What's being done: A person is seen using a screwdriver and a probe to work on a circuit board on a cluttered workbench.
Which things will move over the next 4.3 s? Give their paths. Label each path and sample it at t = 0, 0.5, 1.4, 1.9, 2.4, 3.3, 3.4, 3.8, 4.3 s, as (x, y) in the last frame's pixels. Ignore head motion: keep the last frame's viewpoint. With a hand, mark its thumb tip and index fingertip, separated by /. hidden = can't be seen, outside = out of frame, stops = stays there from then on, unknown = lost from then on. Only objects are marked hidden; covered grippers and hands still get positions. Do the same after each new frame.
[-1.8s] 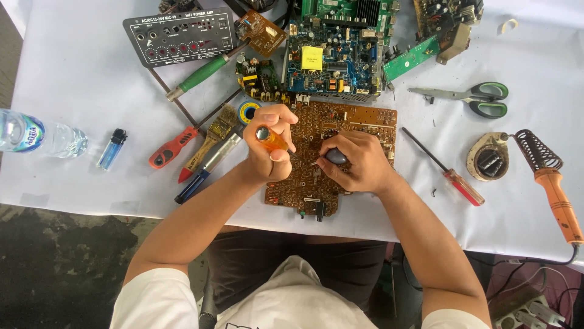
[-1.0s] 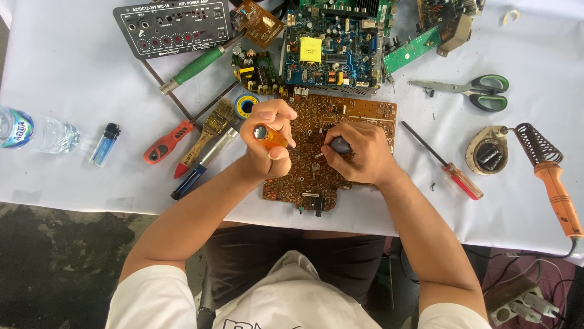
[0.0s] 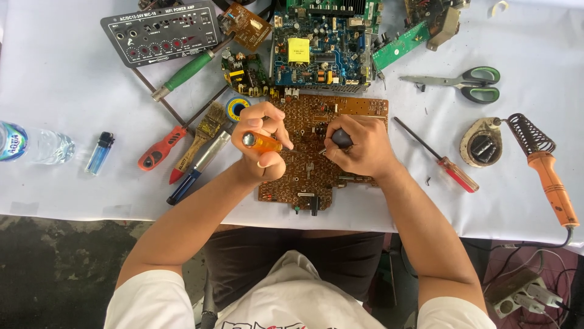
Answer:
orange-handled screwdriver: (263, 143) (266, 141) (270, 137) (271, 138) (272, 142) (277, 143) stops
blue-gray-handled probe: (340, 139) (341, 136) (339, 139) (337, 141) (336, 143) (336, 144) (337, 144) (337, 144) (339, 152)
left hand: (267, 165)/(259, 119) (270, 158)/(269, 117) (281, 145)/(276, 116) (284, 145)/(281, 118) (282, 149)/(283, 120) (285, 152)/(286, 123) (285, 152)/(286, 122) (283, 150)/(284, 122) (286, 151)/(289, 119)
right hand: (330, 143)/(328, 138) (328, 139)/(328, 134) (326, 140)/(326, 136) (323, 142)/(324, 137) (320, 146)/(323, 139) (322, 149)/(324, 144) (323, 149)/(324, 144) (322, 149)/(324, 144) (325, 159)/(328, 156)

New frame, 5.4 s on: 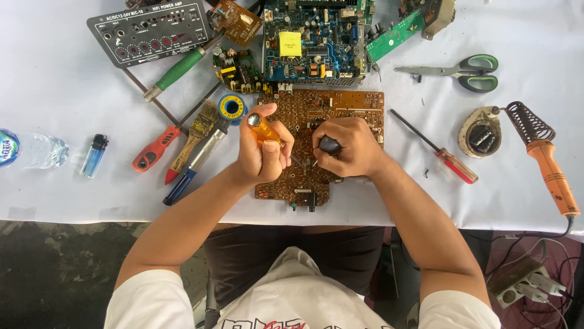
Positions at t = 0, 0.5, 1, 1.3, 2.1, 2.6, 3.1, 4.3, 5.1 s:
orange-handled screwdriver: (266, 133) (269, 133) (270, 130) (277, 139) (278, 140) (277, 139) (278, 142) (262, 126) (273, 121)
blue-gray-handled probe: (328, 146) (329, 152) (322, 157) (319, 158) (310, 162) (309, 165) (307, 164) (299, 164) (296, 171)
left hand: (270, 142)/(274, 110) (275, 143)/(279, 108) (276, 140)/(281, 109) (293, 146)/(284, 114) (294, 152)/(283, 121) (294, 151)/(281, 120) (295, 153)/(284, 121) (261, 134)/(275, 97) (270, 129)/(286, 97)
right hand: (315, 152)/(316, 147) (314, 159)/(313, 154) (309, 163)/(307, 150) (307, 165)/(298, 156) (298, 178)/(297, 159) (316, 169)/(300, 165) (308, 176)/(300, 160) (298, 172)/(285, 156) (294, 182)/(284, 161)

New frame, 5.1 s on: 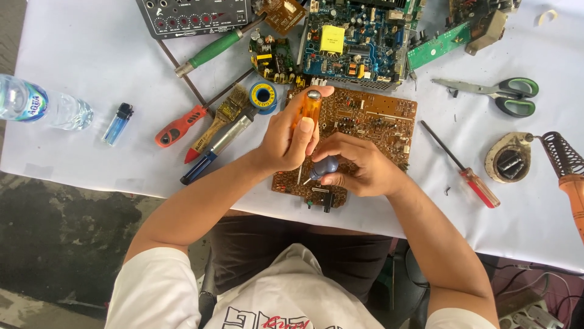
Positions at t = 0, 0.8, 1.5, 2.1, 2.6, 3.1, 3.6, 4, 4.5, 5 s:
orange-handled screwdriver: (309, 114) (300, 117) (298, 116) (297, 119) (294, 119) (289, 122) (302, 126) (307, 124) (306, 131) (298, 129)
blue-gray-handled probe: (323, 168) (332, 158) (332, 154) (332, 154) (330, 164) (326, 171) (324, 173) (323, 173) (327, 172) (355, 155)
left hand: (307, 122)/(326, 91) (305, 126)/(316, 88) (302, 126)/(313, 88) (302, 132)/(310, 92) (305, 132)/(301, 94) (307, 131)/(291, 96) (318, 134)/(303, 98) (305, 131)/(312, 100) (317, 143)/(312, 119) (315, 135)/(304, 100)
right hand: (320, 179)/(312, 156) (328, 165)/(319, 150) (328, 161)/(321, 142) (328, 162)/(321, 145) (323, 176)/(316, 160) (326, 182)/(311, 167) (329, 184)/(311, 167) (327, 184)/(310, 164) (323, 192)/(323, 162) (346, 157)/(338, 151)

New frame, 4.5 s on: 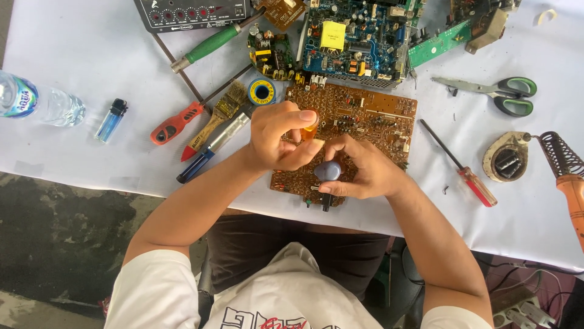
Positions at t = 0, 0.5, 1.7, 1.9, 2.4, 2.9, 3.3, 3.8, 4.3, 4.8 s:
blue-gray-handled probe: (328, 171) (357, 154) (358, 150) (362, 147) (367, 141) (373, 138) (370, 144) (372, 149) stops
left hand: (319, 141)/(314, 117) (317, 134)/(306, 97) (320, 145)/(308, 109) (321, 147)/(306, 111) (324, 148)/(308, 112) (321, 144)/(304, 109) (320, 144)/(305, 108) (322, 143)/(308, 109) stops
right hand: (323, 191)/(324, 160) (347, 155)/(339, 150) (341, 149)/(345, 148) (344, 147)/(346, 144) (352, 138)/(355, 137) (357, 137)/(361, 134) (355, 145)/(356, 143) (355, 154)/(356, 148) (355, 153)/(356, 147) (355, 161)/(353, 154)

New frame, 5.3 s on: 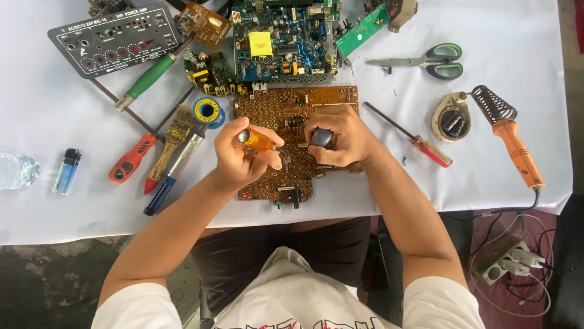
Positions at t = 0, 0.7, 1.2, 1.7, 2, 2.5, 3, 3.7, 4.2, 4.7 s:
orange-handled screwdriver: (258, 141) (257, 140) (259, 140) (259, 140) (259, 141) (257, 142) (262, 143) (263, 144) (275, 148) (275, 152)
blue-gray-handled probe: (321, 138) (323, 133) (320, 134) (325, 134) (325, 133) (323, 136) (326, 139) (346, 120) (350, 115) (357, 108)
left hand: (282, 156)/(247, 120) (282, 159)/(247, 118) (283, 159)/(248, 118) (282, 161)/(249, 118) (283, 163)/(251, 120) (280, 160)/(245, 120) (279, 153)/(250, 118) (282, 156)/(257, 119) (293, 159)/(274, 119) (295, 160)/(279, 123)
right hand: (309, 149)/(305, 140) (310, 145)/(308, 138) (308, 146)/(305, 139) (311, 145)/(309, 138) (312, 145)/(312, 140) (310, 146)/(306, 140) (305, 150)/(312, 149) (329, 123)/(334, 131) (332, 117)/(335, 124) (342, 108)/(343, 116)

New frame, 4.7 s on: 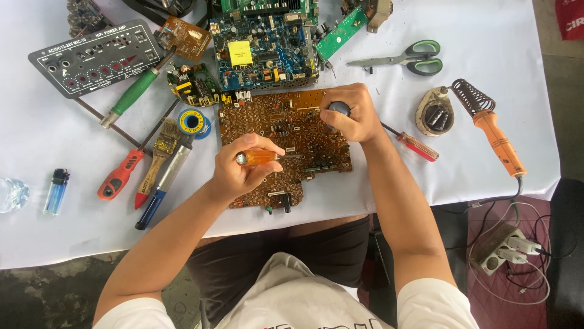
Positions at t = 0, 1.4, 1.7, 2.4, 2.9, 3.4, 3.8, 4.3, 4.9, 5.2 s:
orange-handled screwdriver: (258, 158) (322, 150) (316, 154) (317, 154) (317, 149) (317, 147) (319, 147) (320, 153) (321, 156) (316, 157)
blue-gray-handled probe: (338, 110) (340, 124) (334, 127) (341, 120) (341, 121) (342, 117) (340, 119) (340, 122) (341, 124) (342, 127)
left hand: (279, 165)/(259, 130) (335, 160)/(342, 140) (333, 164)/(332, 151) (335, 156)/(338, 153) (337, 161)/(331, 144) (337, 159)/(331, 144) (340, 161)/(338, 144) (338, 159)/(343, 147) (337, 161)/(335, 150) (340, 168)/(340, 152)
right hand: (322, 111)/(324, 119) (338, 116)/(322, 127) (330, 131)/(311, 125) (350, 114)/(317, 115) (340, 135)/(331, 115) (352, 118)/(321, 111) (344, 126)/(316, 100) (347, 123)/(309, 106) (348, 124)/(310, 105) (341, 142)/(321, 115)

